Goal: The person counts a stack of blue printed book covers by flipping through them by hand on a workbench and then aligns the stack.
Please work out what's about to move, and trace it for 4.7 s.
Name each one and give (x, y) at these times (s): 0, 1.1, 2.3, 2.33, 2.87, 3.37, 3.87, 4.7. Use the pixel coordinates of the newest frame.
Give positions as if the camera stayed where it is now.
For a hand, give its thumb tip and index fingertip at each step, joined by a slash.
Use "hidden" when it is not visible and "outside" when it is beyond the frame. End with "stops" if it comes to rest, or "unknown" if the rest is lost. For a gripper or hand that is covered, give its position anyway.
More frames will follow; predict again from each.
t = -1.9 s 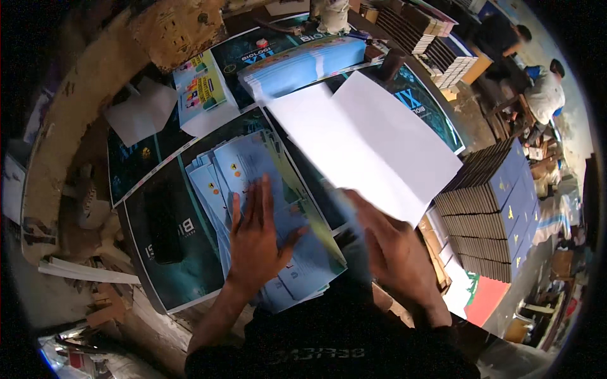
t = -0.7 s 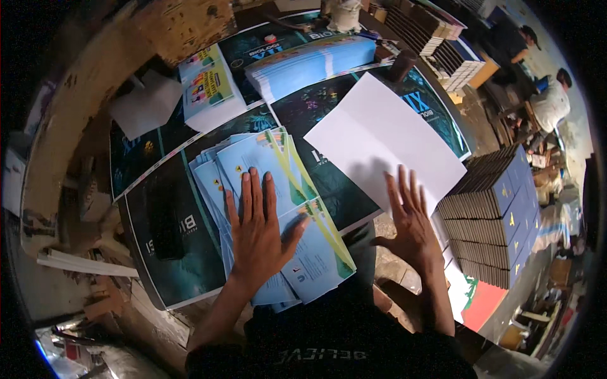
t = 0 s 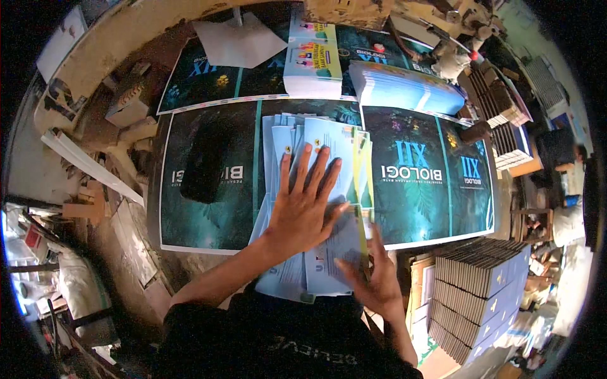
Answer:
stack of folded blue book covers: (315, 208) (331, 205) (372, 209) (370, 211) (352, 201) (355, 204) (350, 207) (346, 215)
left hand: (344, 206)/(340, 160) (346, 238)/(324, 200) (341, 228)/(369, 152) (341, 231)/(365, 153) (223, 186)/(163, 156) (356, 273)/(378, 166) (325, 226)/(345, 153) (312, 228)/(341, 194)
right hand: (337, 262)/(368, 219) (324, 281)/(364, 205) (368, 224)/(384, 185) (366, 228)/(382, 188) (367, 232)/(376, 168) (368, 232)/(365, 168) (334, 262)/(362, 192) (345, 233)/(356, 204)

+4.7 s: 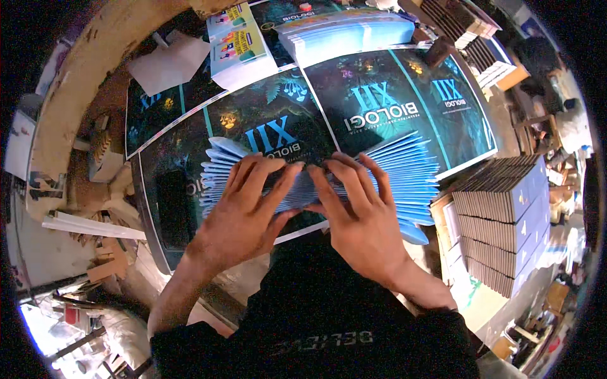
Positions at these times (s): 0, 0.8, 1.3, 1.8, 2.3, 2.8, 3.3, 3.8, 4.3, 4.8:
stack of folded blue book covers: (313, 187) (318, 185) (326, 180) (328, 184) (317, 178) (306, 171) (317, 192) (307, 188) (312, 186) (294, 192)
left hand: (285, 210)/(297, 167) (266, 201)/(270, 178) (233, 195)/(240, 176) (200, 196)/(210, 174) (198, 196)/(200, 175) (240, 199)/(217, 183) (245, 197)/(230, 184) (259, 230)/(192, 151) (298, 214)/(284, 157) (240, 214)/(231, 185)
right hand: (320, 204)/(316, 172) (346, 193)/(343, 173) (373, 191)/(374, 168) (397, 196)/(395, 171) (411, 194)/(413, 172) (367, 193)/(383, 160) (378, 230)/(433, 109) (340, 201)/(325, 148) (340, 201)/(325, 150) (325, 200)/(313, 171)

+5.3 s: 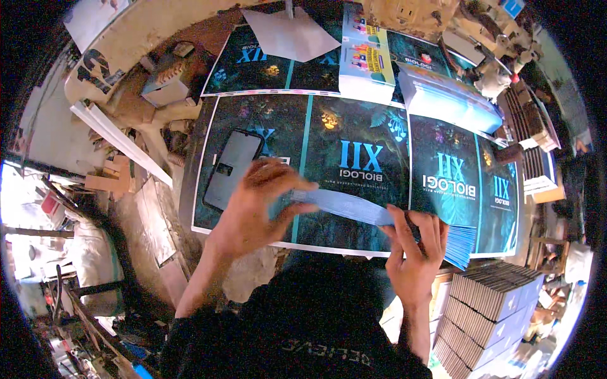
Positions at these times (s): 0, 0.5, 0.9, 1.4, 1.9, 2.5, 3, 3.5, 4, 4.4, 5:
left hand: (311, 213)/(316, 182) (254, 178)/(238, 145) (239, 188)/(225, 152) (235, 162)/(211, 119) (239, 165)/(210, 114) (231, 173)/(209, 128) (228, 165)/(210, 120) (382, 250)/(388, 191) (226, 134)/(216, 131) (229, 135)/(218, 133) (350, 224)/(368, 192)

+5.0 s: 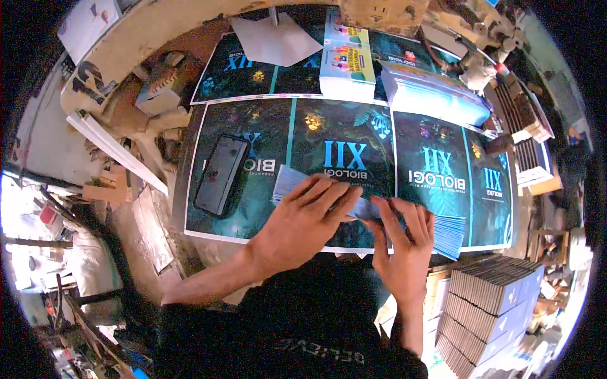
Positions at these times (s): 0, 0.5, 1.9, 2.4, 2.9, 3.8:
stack of folded blue book covers: (365, 208) (366, 212) (377, 212) (405, 220) (418, 225) (421, 226)
left hand: (338, 221)/(354, 189) (339, 211)/(350, 200) (260, 182)/(283, 173) (338, 166)/(352, 103) (408, 114)/(429, 72) (415, 113)/(437, 72)
right hand: (371, 226)/(374, 200) (370, 224)/(370, 204) (438, 252)/(448, 219) (413, 225)/(409, 199) (430, 236)/(430, 208) (433, 242)/(432, 210)

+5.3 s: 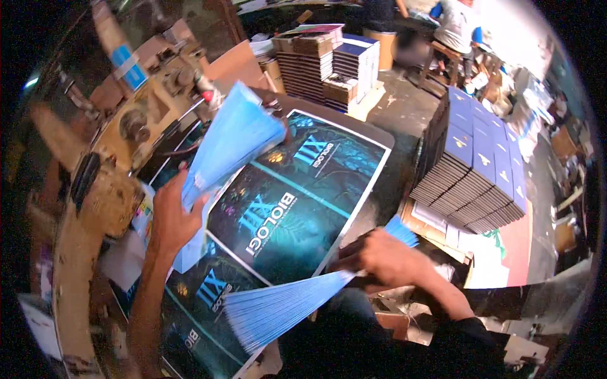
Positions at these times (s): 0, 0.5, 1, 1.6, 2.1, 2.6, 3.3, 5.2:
stack of folded blue book covers: (341, 279) (360, 164) (239, 275) (249, 293) (246, 285) (254, 284) (266, 288) (249, 292)
stack of folded blue book covers: (218, 166) (249, 314) (250, 308) hidden hidden hidden hidden hidden
left hand: (201, 198)/(184, 171) (223, 328)/(220, 299) (262, 311)/(206, 266) (244, 320)/(220, 286) (238, 332)/(192, 290) (217, 337)/(202, 321) outside/(167, 285) (244, 318)/(202, 301)
right hand: (360, 280)/(340, 265) (380, 183)/(387, 163) (246, 288)/(258, 262) (292, 299)/(262, 268) (315, 283)/(277, 237) (301, 294)/(293, 228) (318, 275)/(325, 254) (292, 295)/(278, 260)

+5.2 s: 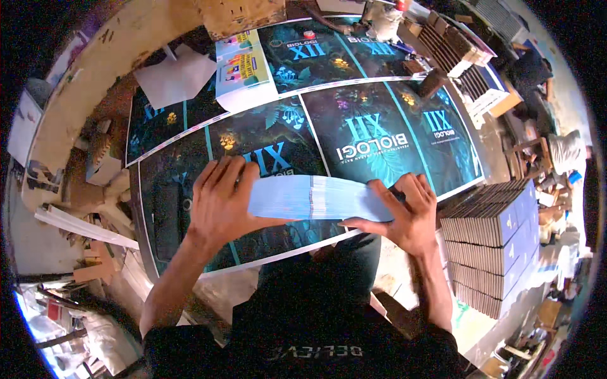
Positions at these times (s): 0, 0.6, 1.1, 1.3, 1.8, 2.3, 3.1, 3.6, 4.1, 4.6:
stack of folded blue book covers: (315, 195) (302, 201) (281, 200) (279, 209) (284, 226) (286, 222) (280, 225) stops
left hand: (281, 217)/(250, 171) (283, 218)/(296, 162) (278, 205)/(309, 185) (280, 222)/(310, 194) (278, 227)/(308, 204) (281, 225)/(309, 200) (275, 229)/(297, 210) stops
right hand: (354, 227)/(376, 185) (351, 239)/(373, 196) (324, 279)/(343, 240) (309, 300)/(336, 254) (320, 250)/(323, 220) (336, 231)/(334, 197) (322, 243)/(318, 222) (319, 247)/(317, 217) (322, 243)/(320, 217) (333, 226)/(327, 196)

